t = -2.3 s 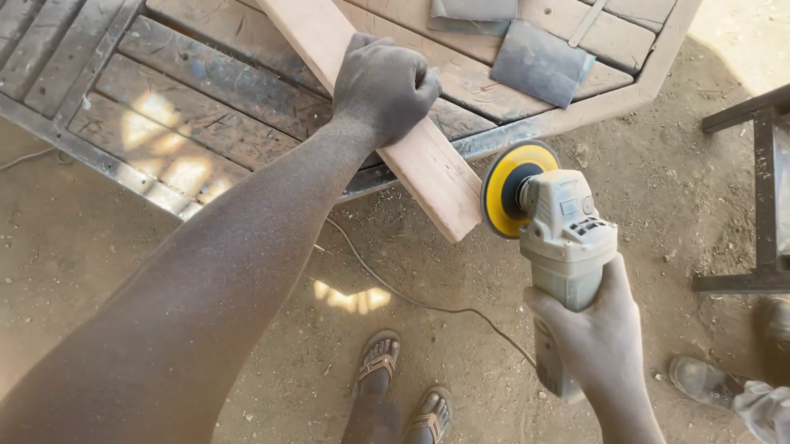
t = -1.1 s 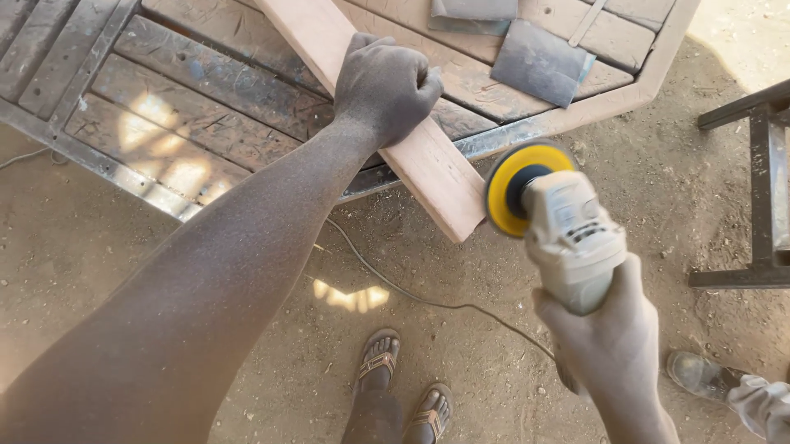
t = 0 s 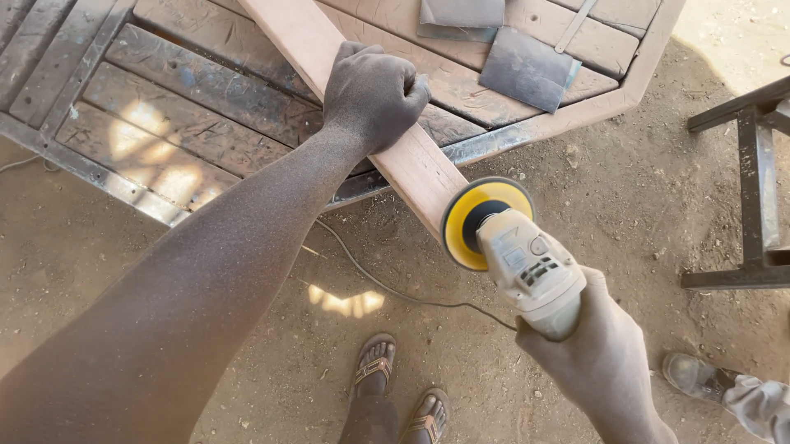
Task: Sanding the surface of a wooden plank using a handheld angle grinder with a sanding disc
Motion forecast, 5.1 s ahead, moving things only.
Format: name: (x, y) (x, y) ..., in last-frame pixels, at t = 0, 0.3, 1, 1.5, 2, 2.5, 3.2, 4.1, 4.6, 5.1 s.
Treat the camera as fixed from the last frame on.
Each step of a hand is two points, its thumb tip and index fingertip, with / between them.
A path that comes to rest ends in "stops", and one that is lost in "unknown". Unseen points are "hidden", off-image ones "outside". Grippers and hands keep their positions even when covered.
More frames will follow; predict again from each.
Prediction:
wooden plank: (342, 84) (343, 82) (341, 85) (346, 81) (345, 83) (346, 82) (345, 76) (342, 78) (340, 77) (353, 98)
angle grinder with yellow sanding disc: (533, 274) (579, 242) (532, 269) (548, 266) (569, 267) (508, 331) (487, 323) (564, 322) (541, 349) (519, 376)
left hand: (421, 80)/(397, 105) (415, 77)/(399, 109) (420, 82)/(400, 104) (416, 85)/(396, 109) (417, 81)/(397, 109) (418, 79)/(399, 106) (418, 80)/(399, 106) (423, 79)/(399, 107) (414, 267)/(454, 215) (435, 85)/(395, 112)
right hand: (525, 328)/(562, 276) (548, 291)/(599, 284) (515, 320)/(562, 288) (528, 319)/(574, 291) (535, 317)/(588, 308) (493, 385)/(524, 339) (467, 384)/(502, 313) (530, 359)/(562, 319) unknown

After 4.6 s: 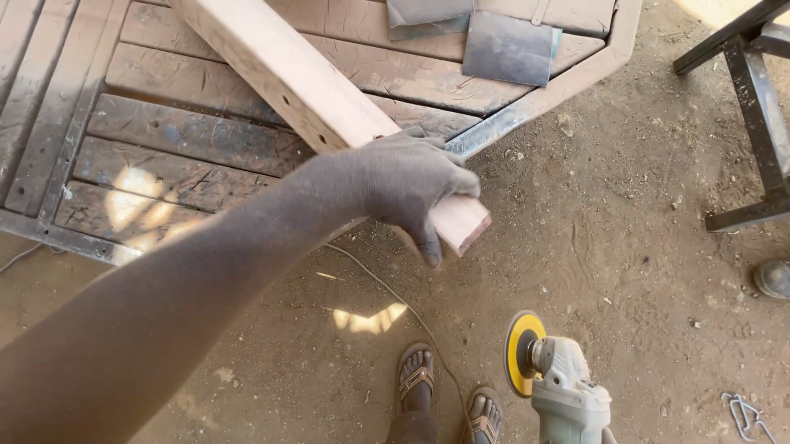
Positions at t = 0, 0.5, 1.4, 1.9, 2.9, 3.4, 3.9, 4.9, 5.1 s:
wooden plank: (315, 99) (333, 116) (324, 115) (325, 114) (324, 114) (325, 114) stops
angle grinder with yellow sanding disc: (581, 329) (564, 361) (543, 258) (549, 254) (543, 263) (527, 283) (534, 277) (485, 358) (490, 337)
left hand: (432, 272)/(460, 211) (411, 85)/(378, 121) (398, 96)/(377, 122) (393, 96)/(376, 122) (392, 96)/(377, 121) (389, 97)/(373, 124) stops

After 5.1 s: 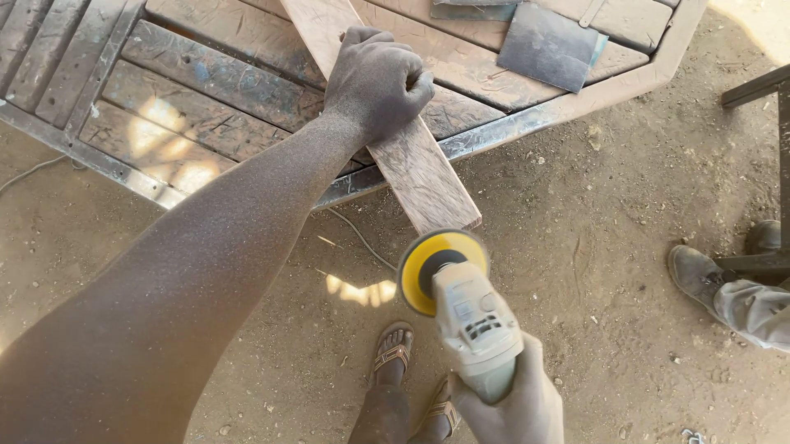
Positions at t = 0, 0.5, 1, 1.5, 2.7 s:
angle grinder with yellow sanding disc: (475, 331) (541, 285) (523, 295) (523, 298) (549, 297)
right hand: (452, 378)/(504, 345) (502, 326)/(560, 309) (493, 341)/(552, 303) (494, 345)/(555, 307) (518, 344)/(575, 320)

